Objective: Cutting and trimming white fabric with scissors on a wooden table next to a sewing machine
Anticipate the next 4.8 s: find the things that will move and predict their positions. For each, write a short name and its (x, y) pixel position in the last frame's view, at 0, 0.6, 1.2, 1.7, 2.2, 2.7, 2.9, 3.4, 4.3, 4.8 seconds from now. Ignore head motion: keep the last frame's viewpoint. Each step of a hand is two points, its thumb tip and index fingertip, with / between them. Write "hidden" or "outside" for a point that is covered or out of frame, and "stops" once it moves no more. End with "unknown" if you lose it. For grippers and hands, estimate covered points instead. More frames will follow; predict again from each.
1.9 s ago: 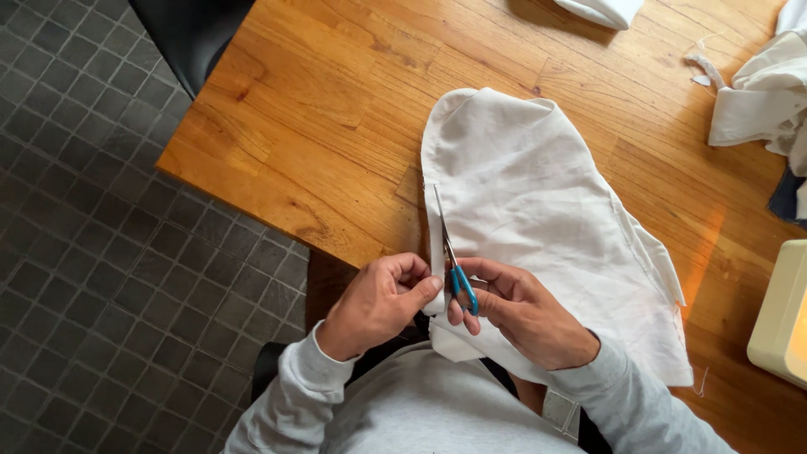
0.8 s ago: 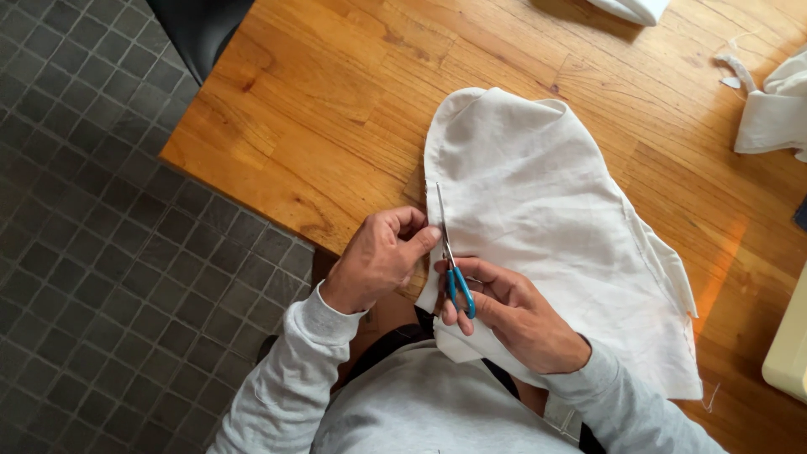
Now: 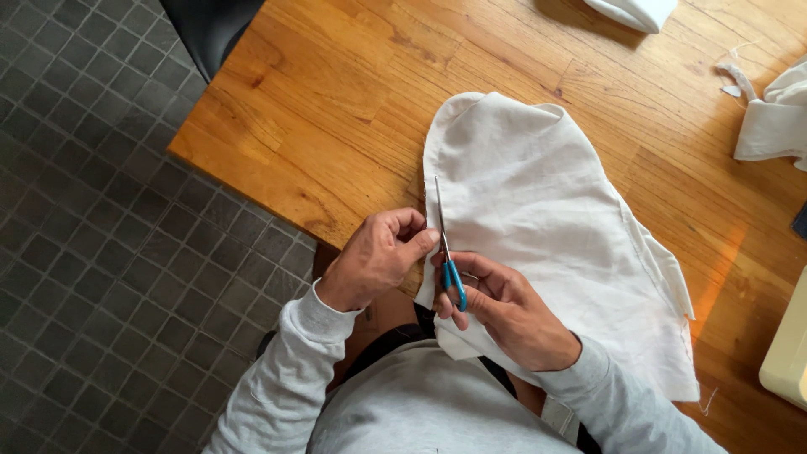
blue-handled scissors: (446, 253) (443, 252) (549, 303) (646, 305) (625, 276) (738, 258) (688, 265) (627, 284) (558, 358) (562, 352)
large white fabric piece: (550, 246) (549, 250) (566, 268) (540, 252) (538, 258) (606, 253) (619, 265) (627, 261) stops
left hand: (439, 232)/(436, 249) (442, 243)/(431, 258) (430, 262)/(425, 270) (442, 126)/(434, 139) (506, 84)/(498, 109) (476, 210)/(492, 187) (486, 231)/(495, 207) (476, 213)/(443, 187) (502, 280)/(497, 253) (504, 282)/(498, 255)
right hand: (457, 286)/(432, 265) (449, 287)/(427, 257) (555, 350)/(542, 302) (622, 350)/(626, 304) (616, 313)/(614, 299) (725, 298)/(758, 305) (673, 309)/(684, 278) (623, 337)/(634, 291) (592, 409)/(549, 375) (593, 386)/(547, 360)

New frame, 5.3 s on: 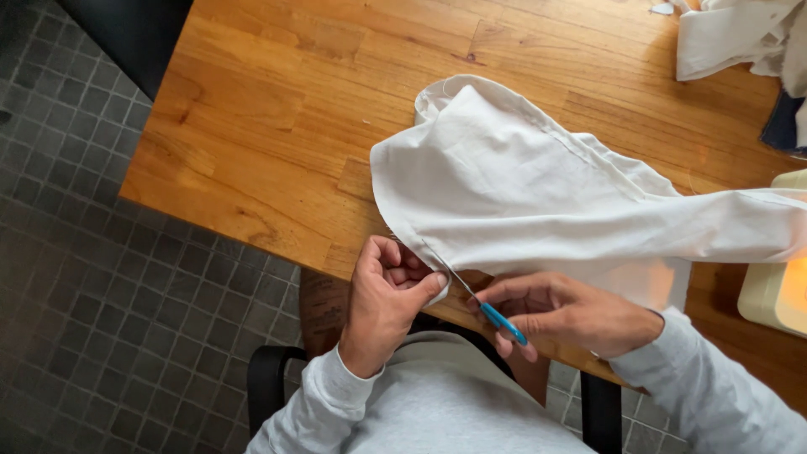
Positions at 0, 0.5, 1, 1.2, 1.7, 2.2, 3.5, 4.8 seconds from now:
blue-handled scissors: (475, 298) (466, 295) (459, 294) (457, 293) (450, 293) (449, 295) (433, 298) (425, 307)
large white fabric piece: (561, 204) (550, 205) (547, 204) (545, 206) (539, 207) (535, 208) (528, 211) (519, 213)
left hand: (444, 276)/(399, 264) (437, 276)/(394, 266) (441, 281)/(398, 270) (439, 283)/(396, 270) (443, 292)/(402, 279) (417, 267)/(420, 276) (419, 289)/(426, 291) (401, 289)/(406, 297)
right hand: (509, 325)/(470, 309) (497, 329)/(465, 309) (491, 329)/(460, 309) (491, 327)/(459, 307) (484, 325)/(451, 303) (480, 329)/(447, 304) (468, 324)/(433, 302) (455, 338)/(424, 315)

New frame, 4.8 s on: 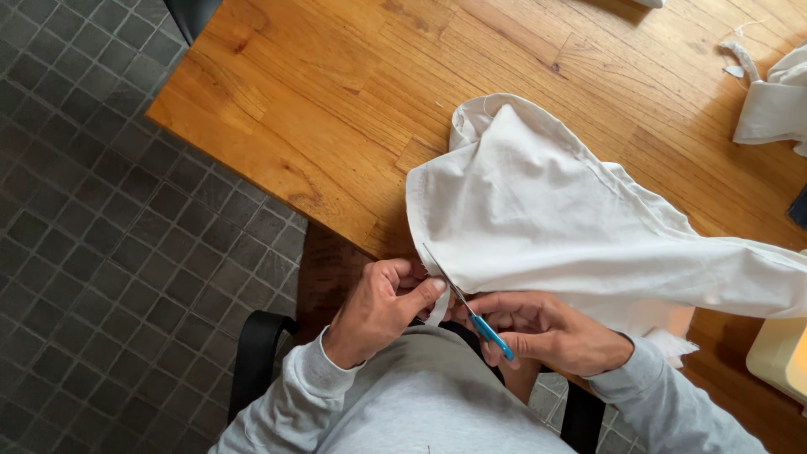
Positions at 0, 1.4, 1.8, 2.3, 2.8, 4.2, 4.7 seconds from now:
blue-handled scissors: (465, 305) (443, 306) (443, 305) (439, 306) (462, 334) (593, 219) (561, 244)
large white fabric piece: (575, 232) (562, 234) (561, 233) (562, 234) (566, 240) (634, 170) (650, 198)
left hand: (445, 282)/(444, 291) (423, 275)/(418, 288) (422, 280)/(419, 289) (423, 286)/(419, 295) (422, 284)/(424, 275) (430, 103)/(402, 137) (474, 180)/(450, 77)
right hand: (495, 342)/(459, 312) (475, 340)/(439, 316) (474, 343)/(440, 320) (469, 341)/(433, 316) (492, 377)/(453, 343) (595, 278)/(602, 223) (578, 290)/(573, 240)

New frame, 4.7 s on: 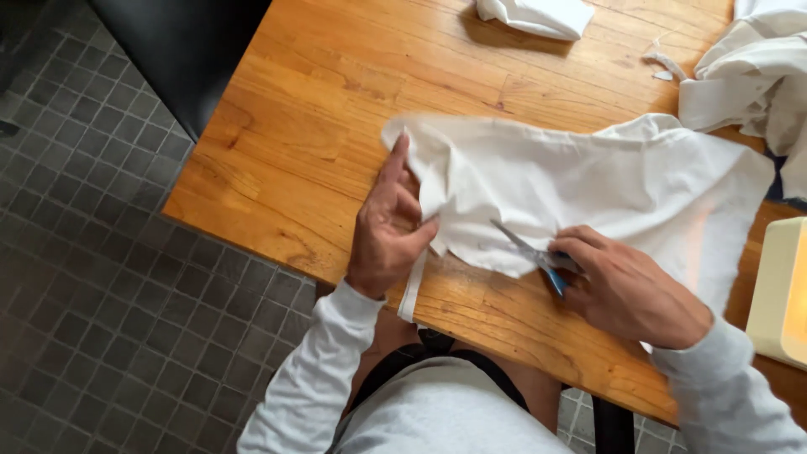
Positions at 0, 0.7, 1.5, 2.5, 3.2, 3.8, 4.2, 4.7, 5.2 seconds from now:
blue-handled scissors: (540, 257) (580, 273) (586, 302) (571, 377) (552, 373) (529, 353) (524, 354) (525, 353) (512, 353)
large white fabric piece: (599, 202) (617, 214) (609, 225) (621, 230) (601, 233) (598, 237) (589, 235) (587, 236) (584, 238)
left hand: (441, 216)/(398, 138) (435, 192)/(425, 188) (432, 205)/(426, 222) (500, 312)/(472, 325) (496, 325)/(489, 327) (501, 348)/(491, 343) (493, 339)/(495, 345) (491, 339)/(493, 347) (491, 345)/(493, 356)
right hand: (565, 297)/(549, 251) (612, 298)/(591, 267) (621, 341)/(591, 295) (603, 430)/(565, 380) (587, 404)/(544, 383) (565, 378)/(522, 360) (564, 386)/(517, 366) (558, 378)/(518, 367) (550, 379)/(507, 360)

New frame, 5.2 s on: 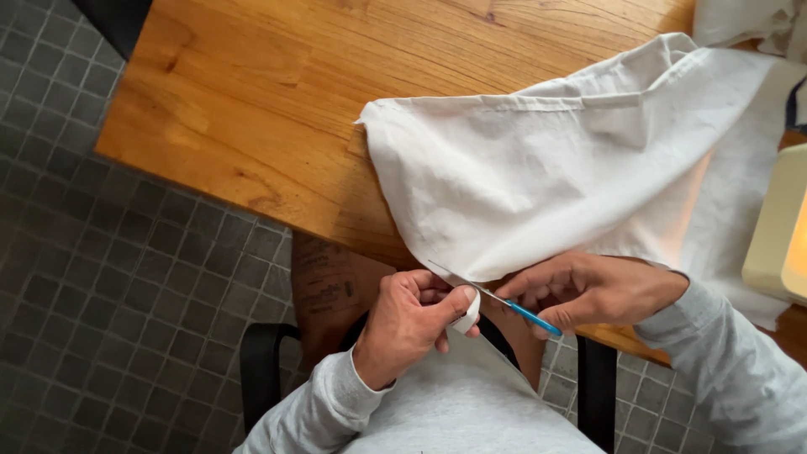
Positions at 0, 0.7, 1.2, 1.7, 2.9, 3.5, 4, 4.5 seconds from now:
blue-handled scissors: (497, 299) (471, 308) (462, 309) (450, 309) (411, 290) (404, 286) (395, 274) (388, 260)
large white fabric piece: (580, 172) (572, 179) (561, 183) (557, 184) (546, 180) (535, 183) (536, 181) (544, 182)
left hand: (474, 291)/(476, 301) (466, 314)/(473, 326) (453, 325)/(454, 332) (414, 282)/(412, 287) (406, 291)/(406, 299) (403, 299)/(396, 320) (400, 300)/(405, 313) (408, 297)/(407, 303)
right hand: (536, 324)/(491, 306) (512, 339)/(471, 328) (498, 337)/(460, 318) (481, 342)/(443, 312) (433, 326)/(407, 310) (424, 318)/(396, 296) (418, 304)/(392, 272) (402, 296)/(384, 257)

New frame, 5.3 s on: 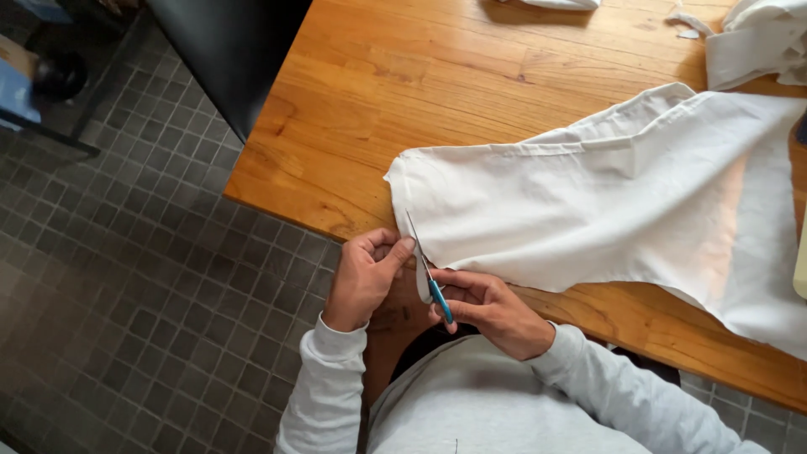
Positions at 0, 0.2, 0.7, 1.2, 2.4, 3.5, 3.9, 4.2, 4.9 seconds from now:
left hand: (416, 239)/(415, 247) (413, 237)/(414, 249) (412, 241)/(405, 257) (412, 248)/(406, 261) (419, 268)/(412, 276) (415, 239)/(415, 249) (419, 242)/(416, 254) (417, 250)/(413, 258) (394, 198)/(391, 199)
right hand: (439, 310)/(424, 278) (434, 304)/(417, 274) (433, 309)/(418, 277) (431, 302)/(415, 270) (436, 303)/(418, 274) (430, 293)/(414, 267) stops

